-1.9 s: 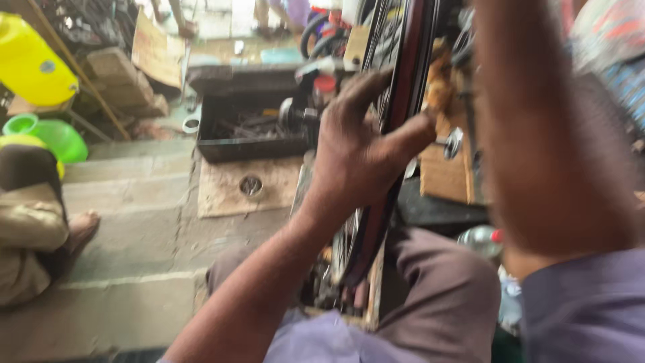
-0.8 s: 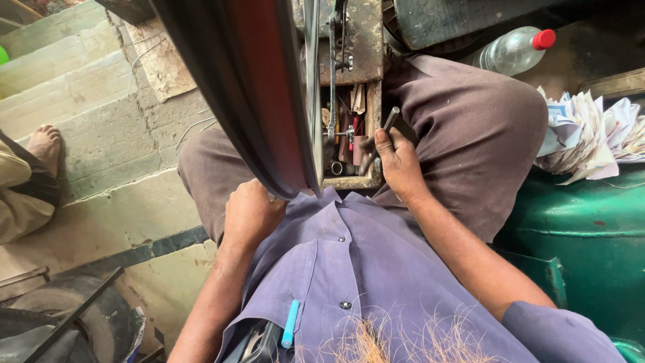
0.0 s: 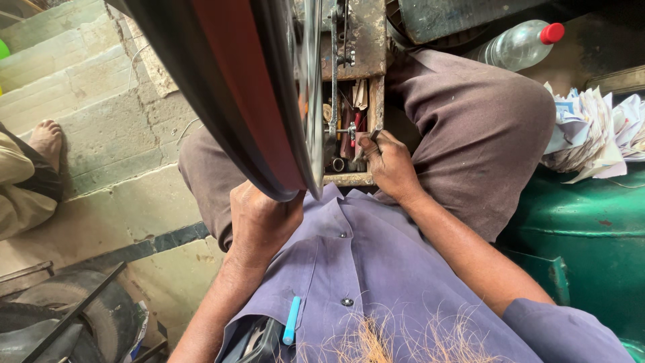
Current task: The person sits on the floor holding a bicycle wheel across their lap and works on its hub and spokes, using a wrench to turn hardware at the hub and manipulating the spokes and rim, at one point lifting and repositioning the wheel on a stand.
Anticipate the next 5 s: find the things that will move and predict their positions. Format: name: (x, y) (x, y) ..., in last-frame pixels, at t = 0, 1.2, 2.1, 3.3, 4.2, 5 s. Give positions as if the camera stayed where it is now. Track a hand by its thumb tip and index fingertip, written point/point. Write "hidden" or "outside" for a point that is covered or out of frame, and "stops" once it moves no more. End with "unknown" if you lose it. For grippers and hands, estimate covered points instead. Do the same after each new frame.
bicycle wheel with red rim tape: (252, 76) (255, 81) (201, 85) (189, 79) (197, 86) (206, 88)
round metal spoke wrench: (373, 135) (372, 137) hidden (336, 128) (313, 117) (316, 128)
left hand: (302, 185)/(299, 182) (305, 191)/(290, 185) (284, 161)/(290, 167) (299, 64)/(314, 62) (300, 75)/(304, 62) (310, 113)/(311, 112)
right hand: (361, 138)/(360, 143) (360, 138)/(359, 138) (339, 160)/(323, 177) (346, 126)/(340, 110) (316, 122)/(311, 104) (333, 145)/(321, 130)

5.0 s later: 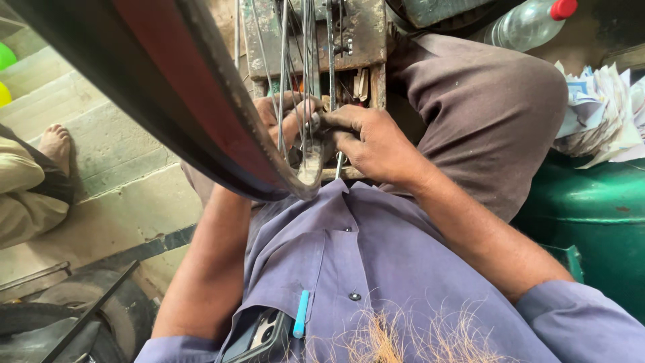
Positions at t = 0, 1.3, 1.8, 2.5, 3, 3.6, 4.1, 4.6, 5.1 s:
bicycle wheel with red rim tape: (202, 86) (209, 88) (239, 90) (209, 92) (205, 90) (208, 91) (231, 89) (250, 89) (176, 91)
round metal spoke wrench: (315, 121) (315, 121) (327, 116) hidden hidden (297, 157) (299, 149) (301, 141) (303, 135)
left hand: (309, 106)/(311, 105) (300, 97)/(300, 91) (304, 91)/(302, 78) (301, 106)/(307, 98) (327, 129)/(312, 121) (303, 118)/(287, 109) (315, 113)/(307, 105) (262, 162)/(258, 150) (308, 141)/(305, 120)
right hand: (333, 139)/(321, 123) (312, 136)/(320, 115) (333, 104)/(317, 104) (331, 156)/(323, 136) (323, 169)/(322, 145) (317, 208)/(319, 184) (326, 172)/(323, 146) (325, 175)/(323, 150) (325, 178)/(322, 157)

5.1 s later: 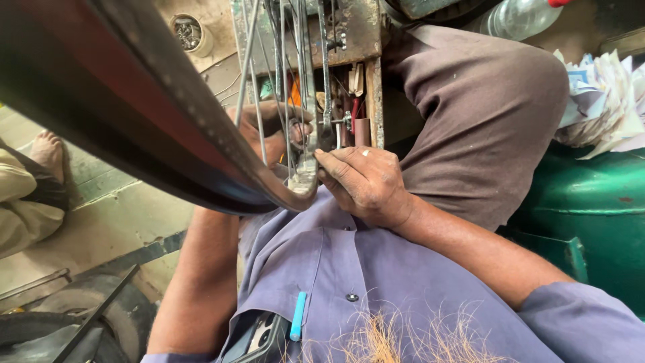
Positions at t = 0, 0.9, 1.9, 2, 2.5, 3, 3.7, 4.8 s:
bicycle wheel with red rim tape: (166, 91) (165, 97) (234, 88) (244, 85) (209, 85) (240, 88) (214, 100) (205, 98)
round metal spoke wrench: (298, 132) hidden (319, 121) (311, 122) (299, 131) (404, 8) (372, 113) (376, 129)
left hand: (304, 138)/(300, 117) (311, 130)/(303, 113) (279, 115)/(277, 111) (267, 119)/(264, 119) (159, 170)/(72, 15) (193, 168)/(145, 115) (291, 174)/(286, 160) (301, 181)/(297, 162)
right hand: (322, 175)/(319, 154) (323, 165)/(316, 142) (329, 120)/(328, 105) (311, 119)/(306, 102) (288, 142)/(305, 126) (382, 5)/outside (356, 122)/(351, 108) (352, 111)/(360, 131)

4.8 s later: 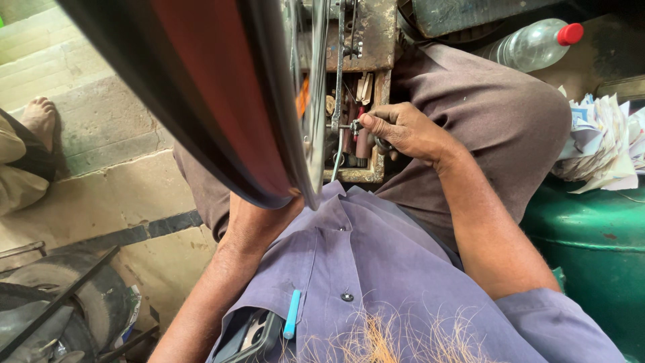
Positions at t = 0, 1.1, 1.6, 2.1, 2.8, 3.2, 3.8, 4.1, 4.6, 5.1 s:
bicycle wheel with red rim tape: (222, 86) (250, 68) (297, 15) outside outside outside outside outside outside (326, 35)
round metal spoke wrench: (382, 139) (382, 102) hidden hidden hidden hidden hidden hidden hidden hidden
left hand: (304, 180)/(303, 161) (303, 185)/(294, 179) (272, 84)/(266, 45) (312, 69)/(293, 22) (309, 75)/(319, 85) (320, 98)/(315, 79) (313, 80)/(305, 48) (314, 81)/(315, 60) (307, 69)/(320, 67) (316, 99)/(315, 93)
right hand: (361, 119)/(366, 139) (385, 99)/(377, 81) (345, 94)/(342, 84) (321, 94)/(315, 85) (330, 114)/(324, 111) (332, 111)/(324, 91) (310, 101)/(308, 95) (336, 72)/(339, 64) (319, 100)/(317, 89) (361, 110)/(364, 97)

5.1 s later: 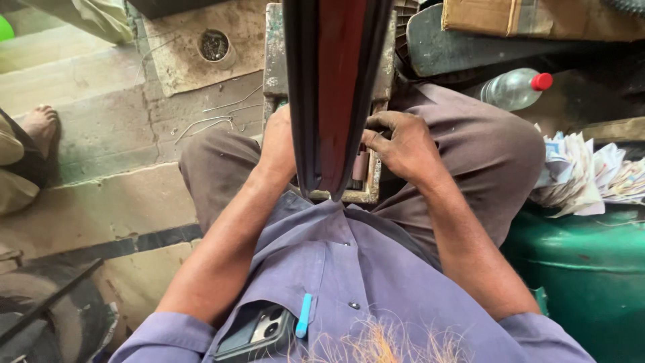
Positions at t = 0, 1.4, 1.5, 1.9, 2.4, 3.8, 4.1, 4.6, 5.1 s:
bicycle wheel with red rim tape: (336, 71) (311, 81) (308, 77) (264, 97) (295, 91) (300, 79) (297, 75) (289, 84) (280, 93)
round metal spoke wrench: hidden hidden hidden hidden (391, 74) (384, 123) stops
left hand: (322, 125)/(322, 119) (300, 128)/(300, 121) (301, 133)/(302, 120) (280, 128)/(274, 108) (282, 118)/(288, 104) (310, 199)/(261, 136) (313, 184)/(266, 150) (317, 193)/(303, 184) (303, 200)/(302, 195)
right hand: (364, 136)/(366, 125) (327, 154)/(319, 147) (320, 156)/(312, 129) (303, 162)/(307, 141) (379, 78)/(377, 60) (393, 112)/(384, 114) stops

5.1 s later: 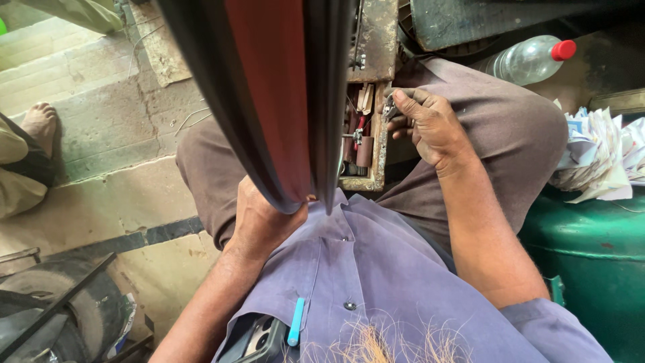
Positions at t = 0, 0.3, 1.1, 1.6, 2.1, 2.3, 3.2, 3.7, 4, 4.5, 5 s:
bicycle wheel with red rim tape: (274, 81) (290, 81) (306, 85) (275, 85) (278, 78) (282, 79) (316, 96) (329, 116) (317, 107) (284, 78) (263, 85)
round metal spoke wrench: (389, 107) (388, 106) (386, 107) (387, 109) (386, 108) (384, 109) (360, 48) (384, 55) (380, 57) (386, 100) (386, 110)
left hand: (305, 192)/(304, 188) (299, 190)/(304, 186) (312, 198)/(291, 181) (307, 194)/(306, 192) (313, 191)/(304, 185) (308, 184)/(305, 177) (295, 134)/(288, 127) (284, 107)/(269, 116) (305, 143)/(289, 105) (308, 182)/(307, 171) (311, 211)/(304, 198)
right hand: (399, 93)/(389, 96) (397, 93)/(386, 96) (395, 93)/(387, 99) (395, 96)/(387, 101) (395, 93)/(387, 98) (391, 94)/(385, 98) (360, 50)/(355, 50) (388, 34)/(383, 36) (382, 40)/(378, 41) (389, 85)/(385, 84) (388, 96)/(385, 92)

